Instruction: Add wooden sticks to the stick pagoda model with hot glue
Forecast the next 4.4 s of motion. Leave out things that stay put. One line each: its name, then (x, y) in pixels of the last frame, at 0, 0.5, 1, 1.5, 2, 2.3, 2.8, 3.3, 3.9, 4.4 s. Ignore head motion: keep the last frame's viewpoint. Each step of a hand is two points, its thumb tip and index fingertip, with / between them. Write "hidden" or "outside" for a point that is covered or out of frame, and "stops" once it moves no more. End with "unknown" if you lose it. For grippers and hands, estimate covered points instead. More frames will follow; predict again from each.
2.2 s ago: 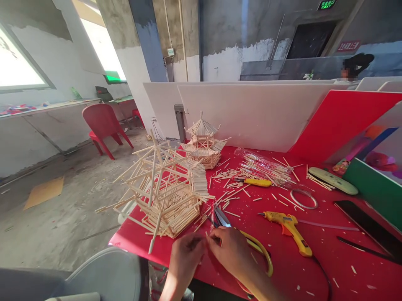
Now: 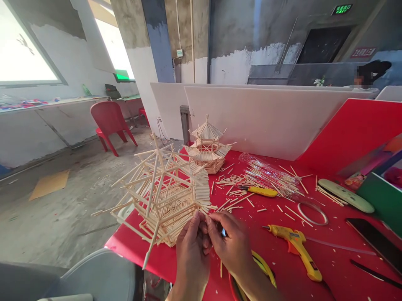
thin wooden stick: (202, 214) (201, 214) (202, 213) (202, 213) (203, 212) (202, 212) (190, 218) (189, 219) (188, 219) (186, 221)
left hand: (201, 213)/(203, 224) (203, 214)/(201, 226) (204, 214)/(201, 228) (204, 213)/(201, 227) (204, 213)/(201, 227) (203, 212)/(202, 225) (201, 211)/(199, 214) (201, 208)/(199, 217) (204, 208)/(200, 208) (204, 208)/(200, 208)
right hand: (211, 219)/(207, 220) (210, 219)/(207, 221) (209, 218)/(207, 220) (210, 218)/(208, 218) (210, 217)/(208, 216) (209, 217)/(207, 216) (210, 217)/(207, 216) (210, 216)/(207, 216) (259, 227)/(259, 229) (288, 239)/(294, 246)

